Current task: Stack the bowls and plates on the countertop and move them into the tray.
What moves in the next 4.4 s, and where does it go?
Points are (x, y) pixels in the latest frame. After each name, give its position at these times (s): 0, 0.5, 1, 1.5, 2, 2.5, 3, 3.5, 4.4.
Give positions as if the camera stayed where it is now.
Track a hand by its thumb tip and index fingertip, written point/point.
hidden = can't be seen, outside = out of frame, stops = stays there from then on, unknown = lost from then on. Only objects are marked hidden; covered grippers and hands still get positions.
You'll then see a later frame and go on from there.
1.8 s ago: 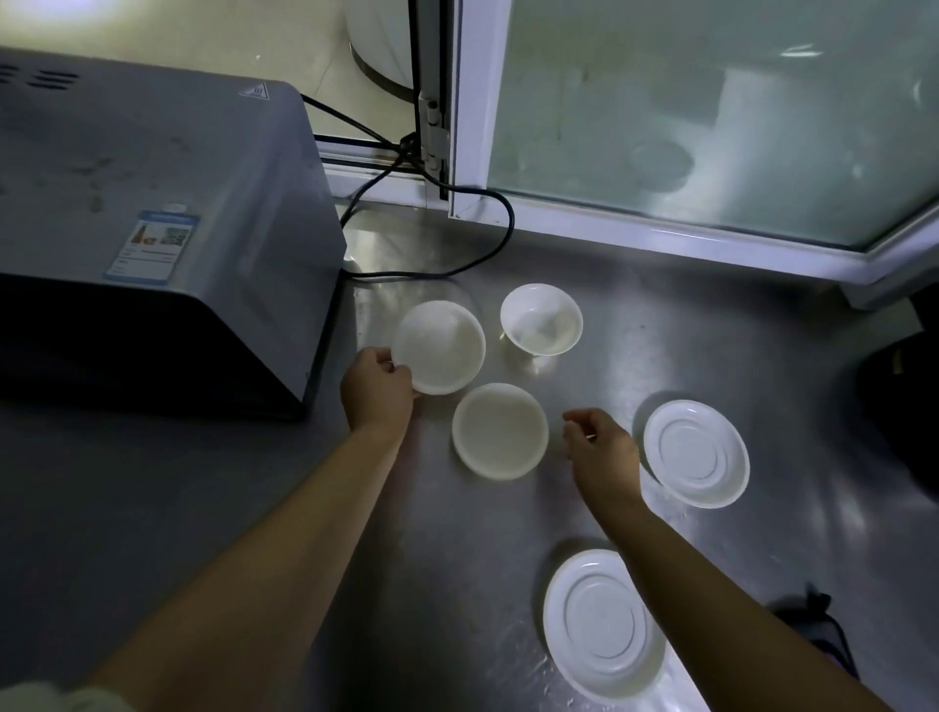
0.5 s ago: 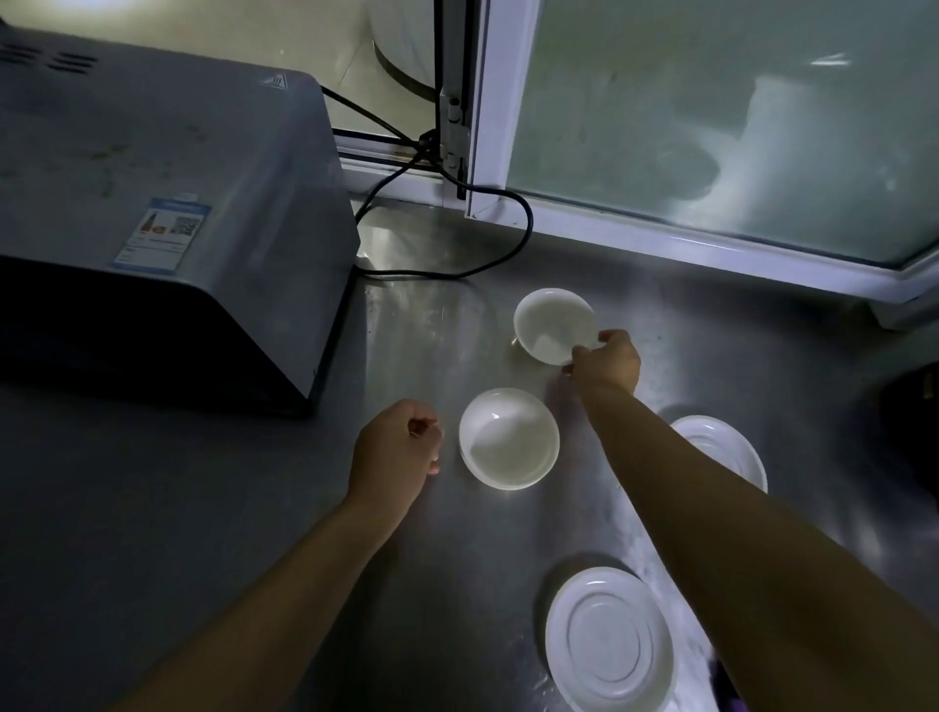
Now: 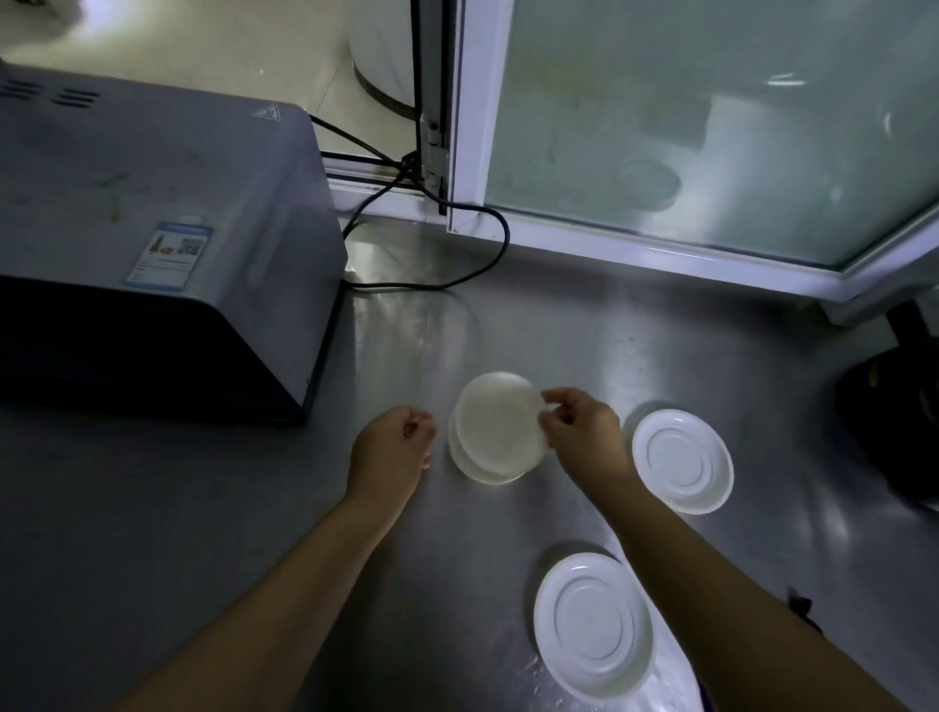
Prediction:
white bowl: (491, 451) (496, 443) (496, 443) (496, 443) (496, 443) (497, 442) (476, 485) (94, 622) outside
white bowl: (502, 423) (496, 436) (497, 438) (497, 438) (497, 438) (498, 437) (476, 479) (103, 612) outside
white plate: (593, 627) (593, 627) (593, 627) (625, 566) (687, 456) (678, 460) (631, 477) (311, 536) outside
white plate: (682, 461) (682, 461) (682, 461) (682, 461) (682, 461) (677, 464) (630, 482) (311, 543) outside
left hand: (426, 420)/(433, 430) (459, 442)/(457, 438) (493, 509)/(499, 488) (524, 536)/(542, 530) (496, 490)/(517, 484) (476, 455)/(455, 436) (435, 499)/(434, 488) (11, 650)/outside outside
right hand: (547, 417)/(540, 399) (539, 436)/(536, 413) (636, 582)/(631, 564) (686, 570)/(687, 571) (740, 481)/(746, 482) (721, 499)/(726, 495) (678, 510)/(689, 499) (347, 564)/(355, 554) outside

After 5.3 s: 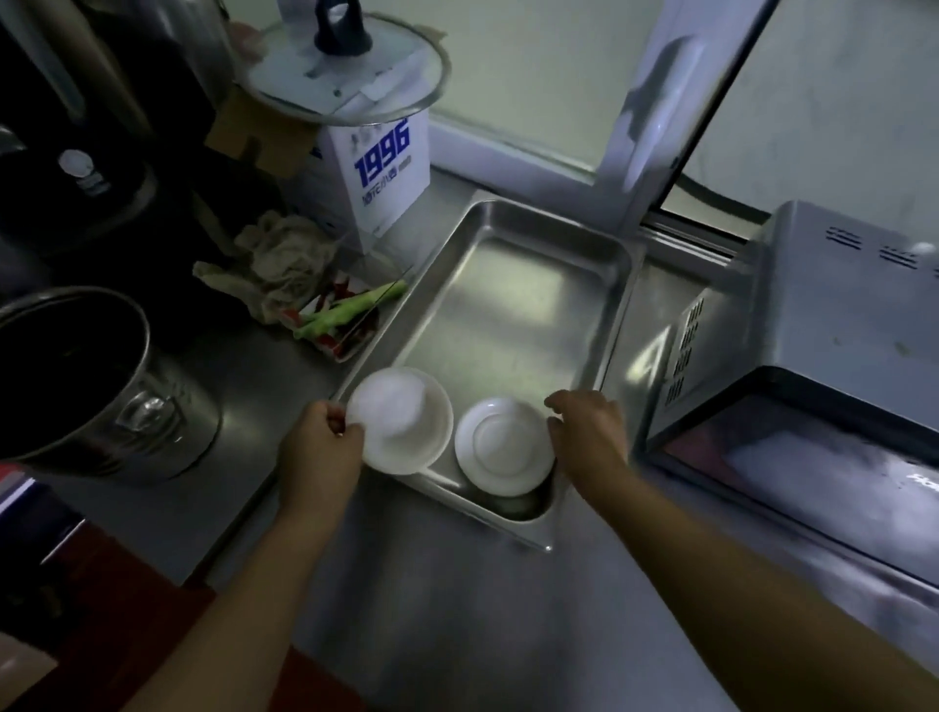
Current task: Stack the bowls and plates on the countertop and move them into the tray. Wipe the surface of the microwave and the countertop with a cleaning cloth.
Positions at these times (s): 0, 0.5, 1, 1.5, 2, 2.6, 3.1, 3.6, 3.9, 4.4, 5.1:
left hand: (355, 428)/(351, 420) (367, 386)/(382, 377) (384, 374)/(390, 365) (562, 443)/(560, 448) outside outside outside outside outside outside outside
right hand: (556, 412)/(547, 396) (541, 459)/(531, 447) (528, 452)/(519, 445) (664, 555)/(653, 536) outside outside outside outside outside outside outside

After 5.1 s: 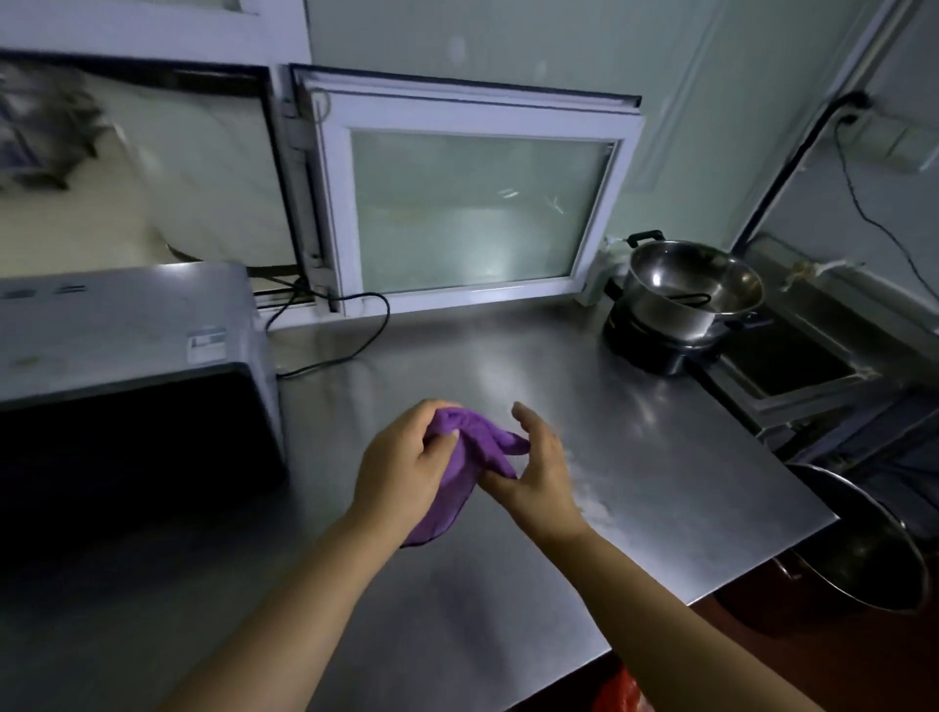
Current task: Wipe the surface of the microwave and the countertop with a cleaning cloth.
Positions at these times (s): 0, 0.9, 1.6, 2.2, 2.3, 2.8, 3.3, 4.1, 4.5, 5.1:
purple cleaning cloth: (458, 462) (169, 410) (197, 364) (167, 369) (175, 365) (204, 337) (205, 280) (178, 313) (159, 351) (168, 302)
left hand: (446, 432)/(463, 415) (52, 373)/(49, 353) (103, 347)/(116, 325) outside/(36, 349) (13, 358)/(25, 338) (7, 391)/outside (20, 396)/outside (26, 396)/outside outside outside
right hand: (477, 471)/(508, 410) (165, 357)/(186, 358) (240, 345)/(224, 323) (167, 389)/(136, 358) (177, 383)/(151, 356) (195, 318)/(177, 304) (189, 262)/(177, 249) (139, 328)/(141, 292) (91, 380)/(103, 332) (109, 315)/(120, 277)

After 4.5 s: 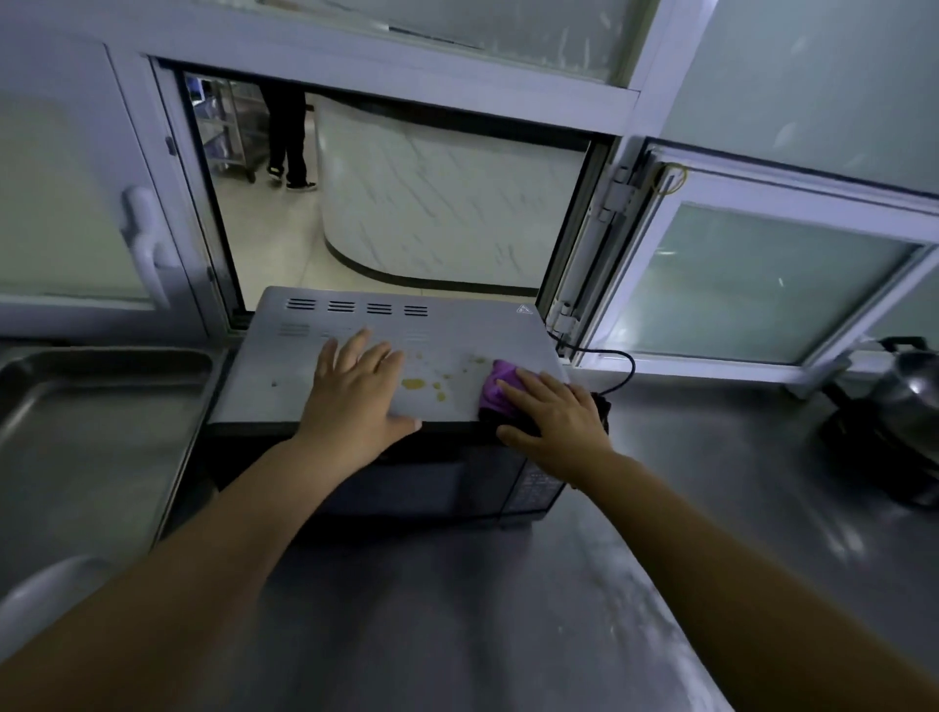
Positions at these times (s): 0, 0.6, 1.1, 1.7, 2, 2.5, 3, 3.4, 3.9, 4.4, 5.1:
purple cleaning cloth: (514, 396) (493, 341) (462, 301) (454, 334) (449, 366) (430, 387) (427, 320) (412, 296) (382, 344) (346, 381) (328, 292)
left hand: (420, 414)/(402, 344) (379, 425)/(380, 340) (374, 426)/(375, 337) (377, 427)/(367, 341) (375, 419)/(360, 341) (292, 426)/(295, 335) (293, 431)/(312, 345) (292, 430)/(315, 347) (293, 429)/(311, 350) (285, 422)/(266, 322) (240, 418)/(237, 351)
right hand: (498, 424)/(498, 377) (480, 355)/(484, 319) (453, 310)/(451, 283) (443, 353)/(433, 318) (437, 391)/(427, 348) (417, 410)/(412, 362) (413, 335)/(412, 302) (398, 309)/(397, 278) (367, 367)/(359, 326) (333, 409)/(324, 356) (312, 306)/(312, 273)

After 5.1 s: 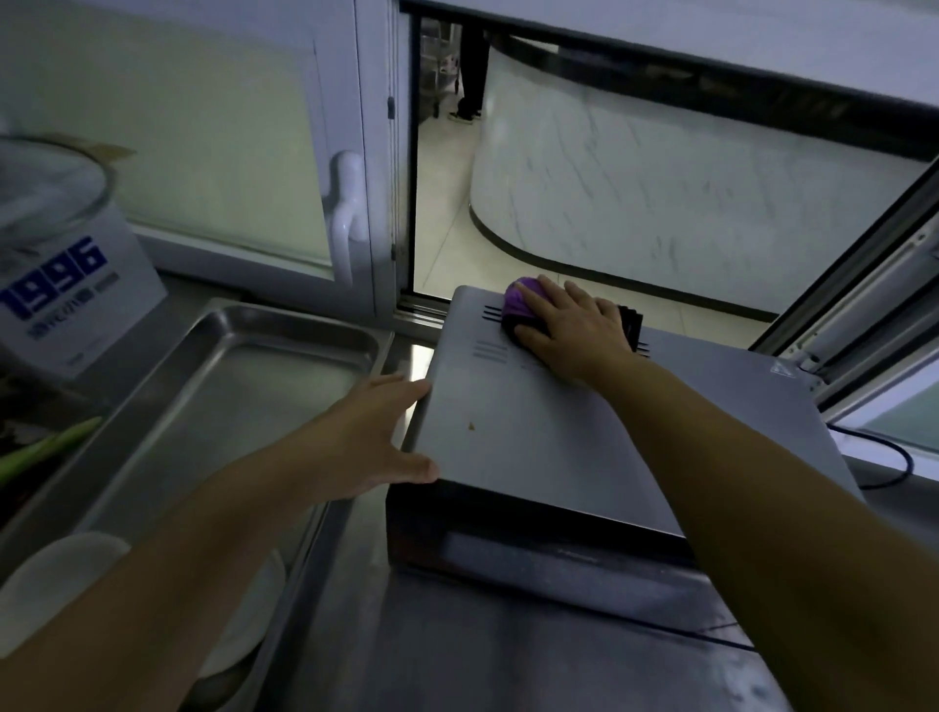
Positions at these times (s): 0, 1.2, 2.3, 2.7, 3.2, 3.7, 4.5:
purple cleaning cloth: (536, 310) (461, 446) (435, 337) (402, 425) (617, 473) (813, 532) (556, 464)
left hand: (436, 472)/(435, 375) (387, 408)/(385, 357) (310, 435)/(328, 391) (307, 455)/(331, 407) (399, 494)/(391, 469) (485, 533)/(488, 428) (443, 516)/(393, 393)
right hand: (516, 325)/(519, 281) (438, 494)/(428, 407) (406, 358)/(410, 328) (369, 457)/(371, 410) (602, 507)/(601, 440) (790, 546)/(807, 492) (522, 491)/(539, 422)

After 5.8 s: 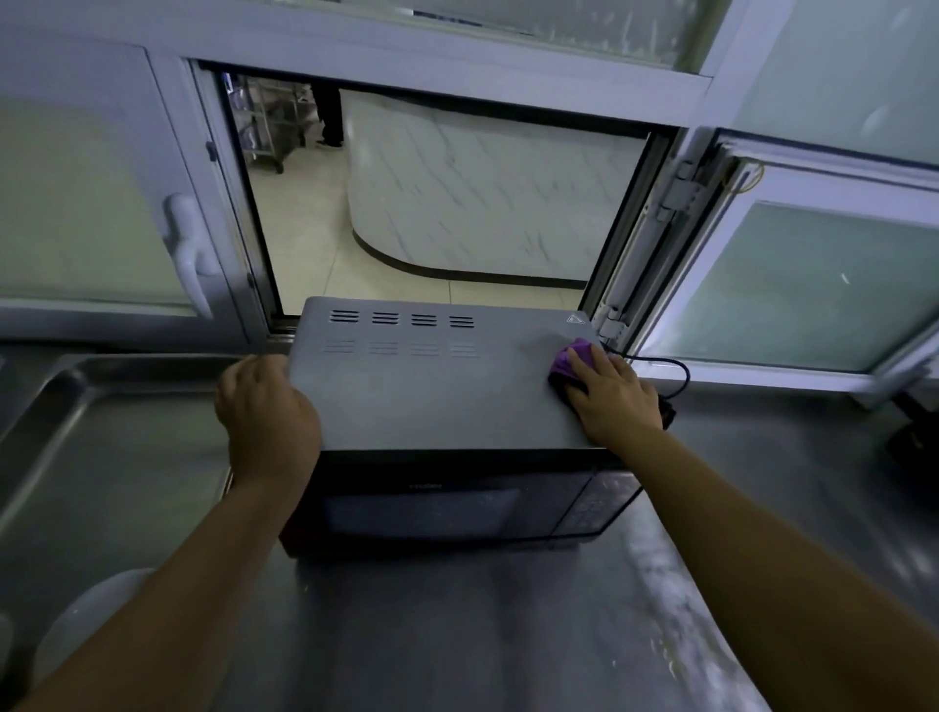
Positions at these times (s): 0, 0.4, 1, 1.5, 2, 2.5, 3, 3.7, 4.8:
purple cleaning cloth: (582, 371) (445, 356) (340, 337) (538, 334) (502, 327) (335, 307) (383, 304) (574, 329) (387, 413)
left hand: (280, 395)/(284, 376) (267, 396)/(282, 376) (291, 383)/(297, 375) (338, 403)/(353, 384) (351, 392)/(349, 397) (350, 386)/(348, 392) (351, 393)/(353, 388) (364, 388)/(355, 394) (228, 421)/(248, 401)
right hand: (566, 383)/(571, 348) (428, 373)/(425, 329) (325, 358)/(318, 320) (530, 344)/(529, 314) (487, 338)/(487, 305) (320, 328)/(310, 291) (371, 317)/(366, 288) (567, 344)/(570, 315) (365, 441)/(364, 387)

